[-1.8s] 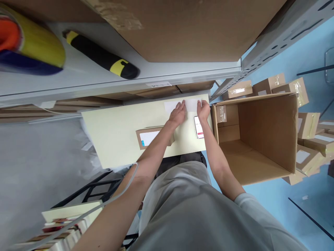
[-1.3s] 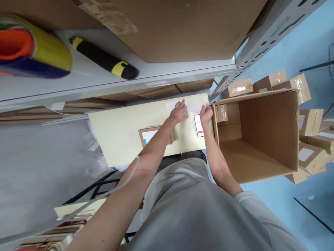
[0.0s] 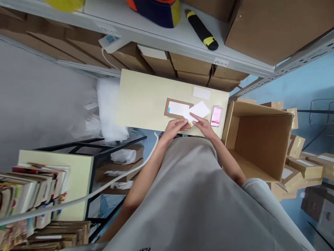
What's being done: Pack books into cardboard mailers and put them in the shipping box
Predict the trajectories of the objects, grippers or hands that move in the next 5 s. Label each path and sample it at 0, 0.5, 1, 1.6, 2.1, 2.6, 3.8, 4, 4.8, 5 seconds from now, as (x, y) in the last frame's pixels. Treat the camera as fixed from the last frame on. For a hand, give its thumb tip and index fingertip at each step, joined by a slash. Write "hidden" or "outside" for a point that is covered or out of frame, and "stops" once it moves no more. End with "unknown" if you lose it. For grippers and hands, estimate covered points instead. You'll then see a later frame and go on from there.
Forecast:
white adhesive label: (198, 112) (197, 110) (194, 111) (192, 119) (185, 120) (175, 116) (154, 110) (165, 115) (193, 117) (191, 117)
label backing paper: hidden hidden hidden hidden hidden (171, 116) (102, 81) hidden hidden hidden
left hand: (189, 119)/(188, 124) (191, 129)/(188, 128) (189, 131)/(186, 130) (191, 128)/(188, 129) (189, 127)/(188, 128) (165, 116)/(166, 117) (101, 77)/(97, 83) (118, 77)/(115, 81) (187, 117)/(183, 118) (183, 117)/(180, 119)
right hand: (192, 122)/(188, 114) (188, 124)/(186, 108) (185, 126)/(184, 108) (188, 128)/(189, 116) (187, 123)/(191, 127) (182, 118)/(188, 123) (157, 111)/(163, 116) (170, 116)/(174, 120) (189, 127)/(187, 129) (187, 133)/(186, 130)

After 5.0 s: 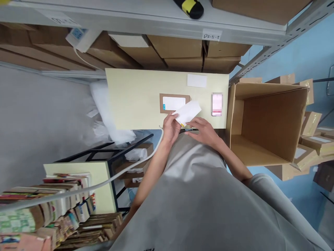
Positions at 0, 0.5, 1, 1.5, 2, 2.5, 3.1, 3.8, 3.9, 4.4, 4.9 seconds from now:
white adhesive label: (187, 112) (186, 121) (181, 119) (174, 116) (174, 112) (174, 105) stops
left hand: (178, 114)/(176, 115) (174, 122)/(171, 125) (167, 120)/(163, 124) (161, 113)/(160, 117) (162, 111)/(158, 113) (162, 102)/(158, 104) (164, 97)/(159, 100) (165, 100)/(159, 101) (165, 100)/(160, 101) (166, 100)/(161, 101) (163, 99)/(163, 101)
right hand: (186, 130)/(185, 126) (196, 115)/(197, 116) (192, 116)/(193, 117) (186, 116)/(187, 117) (184, 112)/(187, 113) (179, 106)/(183, 109) (182, 102)/(185, 105) stops

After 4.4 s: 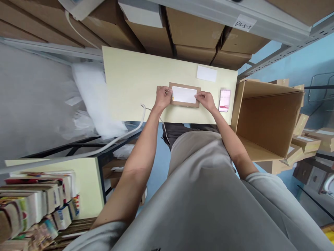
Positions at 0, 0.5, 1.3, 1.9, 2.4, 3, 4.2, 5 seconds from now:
white adhesive label: (184, 96) (184, 95) (184, 95) (183, 94) (183, 95) (183, 95) (224, 122) (241, 115)
small cardboard mailer box: (184, 96) (184, 96) (184, 96) (184, 96) (184, 96) (184, 96) (229, 119) (244, 113)
left hand: (174, 91)/(169, 91) (170, 90)/(170, 92) (172, 92)/(170, 92) (179, 92)/(173, 84) (185, 98)/(178, 86) (185, 98)/(177, 88) (225, 120)/(224, 103) (245, 115)/(245, 106)
right hand: (193, 95)/(196, 98) (194, 94)/(195, 98) (193, 98)/(194, 98) (193, 94)/(194, 93) (185, 98)/(188, 86) (192, 106)/(188, 96) (215, 132)/(241, 128) (235, 119)/(242, 119)

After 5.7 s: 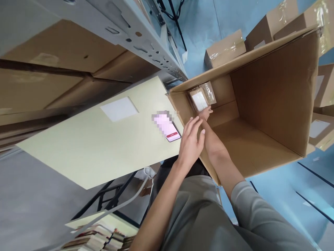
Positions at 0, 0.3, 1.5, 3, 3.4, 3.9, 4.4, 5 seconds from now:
left hand: (203, 130)/(204, 120) (198, 139)/(200, 128) (93, 229)/(89, 214) outside outside outside outside outside

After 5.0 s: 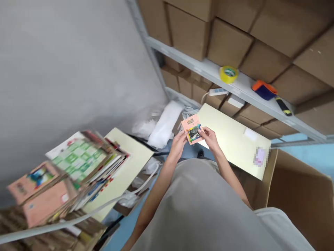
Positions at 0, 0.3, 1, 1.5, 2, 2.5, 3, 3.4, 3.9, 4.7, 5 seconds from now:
small pink book: (193, 130) (225, 128) (235, 127) (223, 120) (226, 127) (222, 126) (222, 121) (231, 122) (224, 120) (234, 124) (235, 125)
left hand: (188, 131)/(190, 130) (224, 128)/(220, 127) (229, 128)/(226, 124) (223, 123)/(219, 123) (227, 131)/(225, 127) (223, 129)/(220, 125) (223, 123)/(218, 125) (226, 126)/(222, 121) (223, 124)/(219, 124) (232, 128)/(231, 128) (232, 129)/(232, 126)
right hand: (198, 130)/(198, 131) (231, 132)/(227, 132) (241, 129)/(235, 128) (231, 124)/(227, 122) (226, 125)/(225, 127) (229, 127)/(228, 127) (230, 125)/(228, 124) (235, 121)/(231, 123) (231, 125)/(229, 124) (234, 123)/(226, 125) (234, 125)/(229, 127)

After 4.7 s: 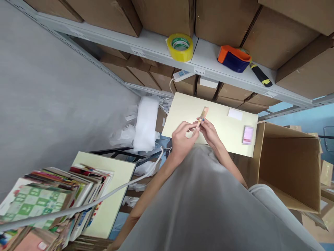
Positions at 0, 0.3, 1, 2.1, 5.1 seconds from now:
small pink book: (202, 119) (204, 119) (193, 132) (190, 124) (150, 106)
left hand: (198, 127)/(198, 126) (199, 129)/(199, 122) (184, 127)/(183, 126) (182, 122)/(184, 123) (130, 136)/(127, 137)
right hand: (200, 119)/(195, 120) (202, 120)/(200, 122) (199, 127)/(198, 128) (200, 122)/(199, 125) (131, 125)/(135, 127)

